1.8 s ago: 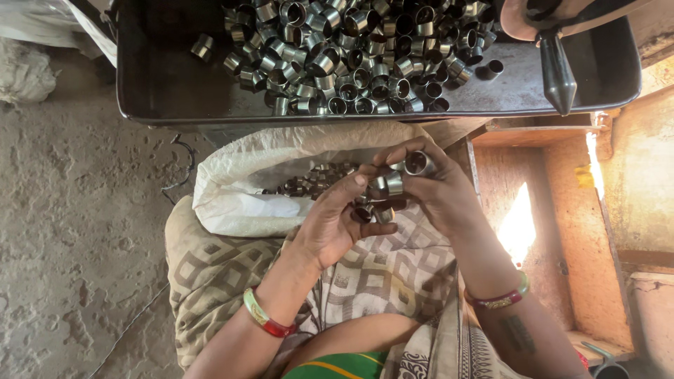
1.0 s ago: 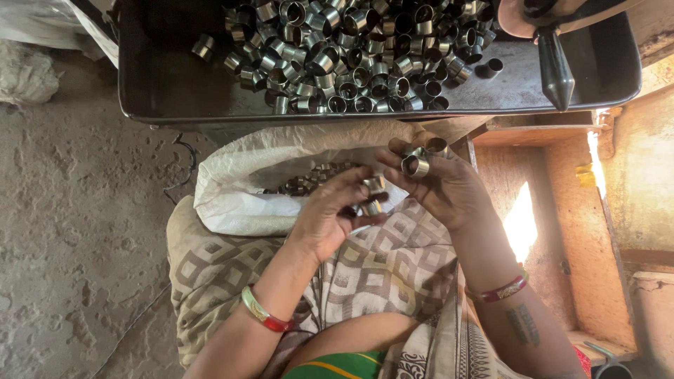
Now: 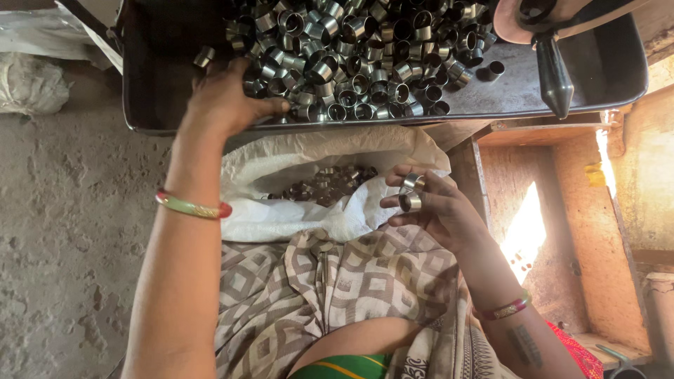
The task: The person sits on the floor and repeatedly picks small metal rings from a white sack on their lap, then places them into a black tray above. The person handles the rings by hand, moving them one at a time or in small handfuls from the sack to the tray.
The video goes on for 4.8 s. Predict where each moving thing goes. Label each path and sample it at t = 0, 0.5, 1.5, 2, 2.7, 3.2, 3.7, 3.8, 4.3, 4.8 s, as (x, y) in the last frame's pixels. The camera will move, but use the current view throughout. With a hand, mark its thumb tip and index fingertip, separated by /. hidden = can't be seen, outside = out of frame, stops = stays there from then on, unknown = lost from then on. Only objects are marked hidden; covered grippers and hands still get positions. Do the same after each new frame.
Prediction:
handful of shiny metal rings: (412, 193) (401, 196) (404, 195) (398, 197) (395, 201) (377, 197) (375, 214) (373, 214) (366, 224) (370, 227)
handful of shiny metal rings: hidden (283, 95) (249, 102) (308, 181) (312, 186) (333, 200) hidden hidden hidden hidden
left hand: (284, 107)/(242, 54) (290, 124)/(265, 85) (212, 91)/(258, 69) (274, 149)/(313, 155) (286, 162)/(314, 168) (344, 201)/(346, 176) (258, 98)/(202, 30) (247, 92)/(206, 38) (256, 83)/(213, 35) (259, 84)/(227, 53)
right hand: (417, 194)/(400, 168) (404, 195)/(388, 175) (407, 192)/(391, 175) (401, 195)/(387, 177) (398, 199)/(384, 186) (383, 193)/(363, 196) (381, 199)/(359, 203) (380, 202)/(359, 206) (374, 205)/(355, 212) (375, 215)/(358, 216)

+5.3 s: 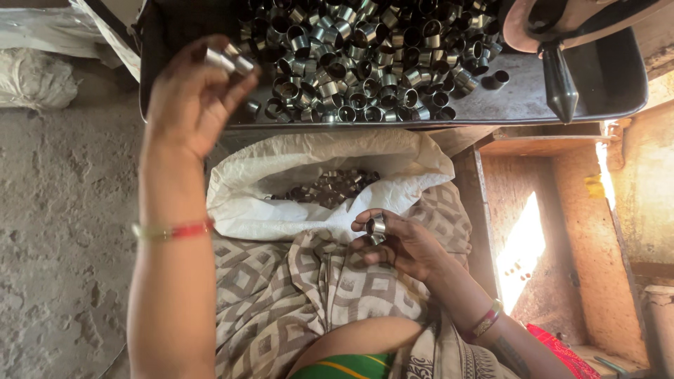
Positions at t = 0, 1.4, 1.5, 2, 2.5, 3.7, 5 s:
handful of shiny metal rings: hidden hidden hidden (286, 94) (262, 93) (365, 185) hidden
handful of shiny metal rings: hidden hidden hidden (487, 79) (511, 63) hidden (337, 184)
left hand: (227, 78)/(226, 49) (296, 131)/(292, 124) (279, 115)/(268, 90) (277, 113)/(274, 73) (262, 102)/(254, 71) (371, 201)/(357, 170) (303, 115)/(268, 64)
right hand: (381, 216)/(364, 218) (520, 76)/(553, 57) (502, 79)/(536, 45) (476, 90)/(494, 59) (500, 58)/(514, 48) (411, 168)/(398, 173) (357, 173)/(357, 157)

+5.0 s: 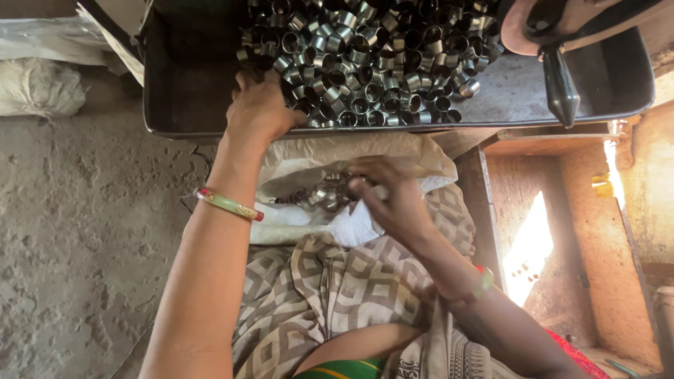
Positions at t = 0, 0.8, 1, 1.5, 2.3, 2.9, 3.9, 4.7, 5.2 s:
handful of shiny metal rings: hidden (250, 89) (266, 87) (316, 158) (328, 177) (328, 188) (326, 186) hidden hidden
handful of shiny metal rings: hidden hidden hidden hidden hidden hidden (470, 83) (357, 190) (360, 203)
left hand: (306, 121)/(270, 70) (263, 86)/(259, 64) (264, 81)/(264, 58) (289, 140)/(320, 137) (305, 163)/(332, 169) (318, 182)/(322, 181) (316, 179)/(334, 178) (335, 171)/(364, 162) (346, 179)/(362, 180)
right hand: (359, 179)/(359, 162) (454, 93)/(480, 73) (493, 63)/(494, 56) (533, 42)/(517, 53) (363, 176)/(354, 145) (395, 137)/(389, 118) (441, 101)/(475, 66) (367, 149)/(371, 147) (369, 161)/(379, 144)

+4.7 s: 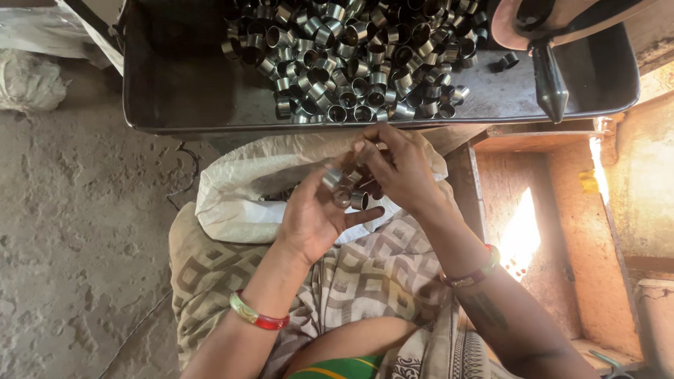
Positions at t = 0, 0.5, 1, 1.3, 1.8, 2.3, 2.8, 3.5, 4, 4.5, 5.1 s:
handful of shiny metal rings: (349, 184) (352, 197) (334, 203) (310, 191) hidden hidden hidden hidden hidden hidden hidden
handful of shiny metal rings: hidden hidden hidden hidden hidden (280, 104) (238, 73) (345, 207) (321, 197) hidden hidden
handful of shiny metal rings: hidden hidden hidden hidden hidden (456, 90) (509, 85) (354, 173) (371, 183) (406, 185) (420, 196)
left hand: (327, 165)/(356, 156) (338, 174)/(354, 175) (326, 171)/(338, 172) (322, 187)/(316, 175) (331, 117)/(281, 72) (278, 120)/(283, 84) (240, 81)/(248, 61) (339, 200)/(351, 185) (317, 179)/(339, 176) (312, 213)/(300, 198) (252, 101)/(243, 76)
right hand: (359, 143)/(363, 141) (361, 154)/(370, 138) (363, 168)/(367, 147) (469, 64)/(507, 38) (444, 79)/(470, 42) (448, 106)/(452, 80) (531, 53)/(517, 58) (355, 174)/(341, 151) (365, 171)/(343, 166) (409, 166)/(395, 166) (419, 177)/(404, 178)

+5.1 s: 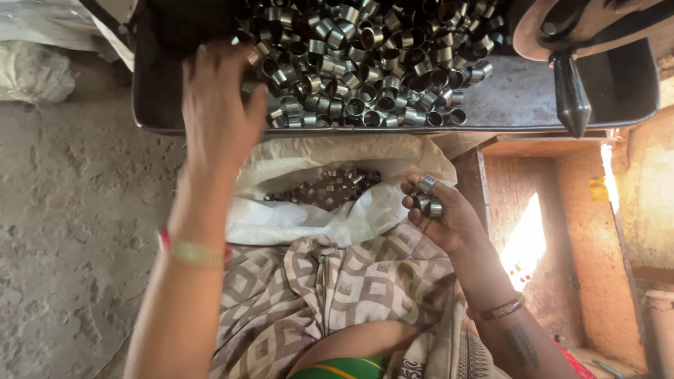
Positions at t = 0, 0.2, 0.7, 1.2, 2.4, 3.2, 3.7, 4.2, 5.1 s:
handful of shiny metal rings: (428, 198) (419, 203) (416, 207) (418, 210) (420, 194) (383, 212) (387, 218) (395, 200) (481, 148)
handful of shiny metal rings: hidden hidden (224, 42) (274, 86) (319, 188) hidden hidden hidden hidden
handful of shiny metal rings: hidden hidden hidden hidden (214, 102) hidden hidden (274, 153) hidden
left hand: (264, 96)/(256, 71) (256, 94)/(223, 32) (239, 56)/(233, 39) (255, 76)/(279, 67) (326, 181)/(321, 165) (269, 96)/(242, 67) (253, 120)/(241, 110) (245, 121)/(280, 143) (302, 125)/(303, 126)
right hand: (428, 178)/(413, 179) (421, 184)/(409, 185) (418, 190)/(406, 191) (420, 192)/(408, 193) (425, 174)/(409, 174) (389, 196)/(370, 207) (394, 202)/(376, 213) (402, 195)/(387, 184) (475, 139)/(472, 117)

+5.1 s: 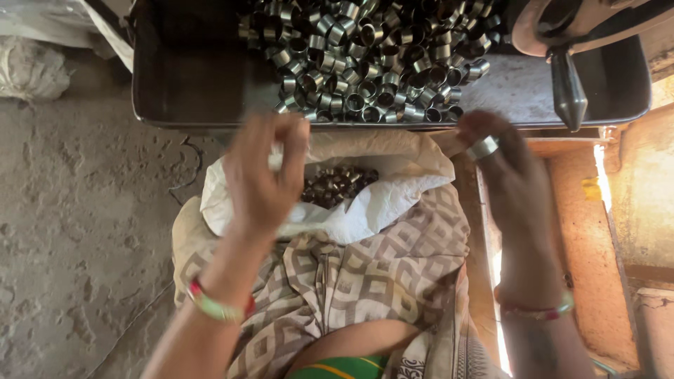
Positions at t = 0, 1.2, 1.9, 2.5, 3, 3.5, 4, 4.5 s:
handful of shiny metal rings: hidden (293, 117) (353, 207) hidden hidden hidden hidden hidden
handful of shiny metal rings: hidden (512, 87) (375, 201) (463, 146) hidden hidden hidden hidden
handful of shiny metal rings: hidden hidden hidden hidden hidden (267, 59) (324, 176) hidden
left hand: (302, 125)/(303, 126) (272, 104)/(291, 99) (346, 188)/(355, 182) (318, 138)/(318, 133) (305, 107)/(300, 68) (259, 61)/(267, 46) (304, 173)/(322, 157) (309, 176)/(319, 173)
right hand: (475, 139)/(471, 117) (520, 77)/(507, 83) (378, 199)/(368, 184) (461, 143)/(450, 130) (451, 108)/(460, 72) (446, 117)/(457, 78) (435, 119)/(455, 72) (434, 110)/(447, 74)

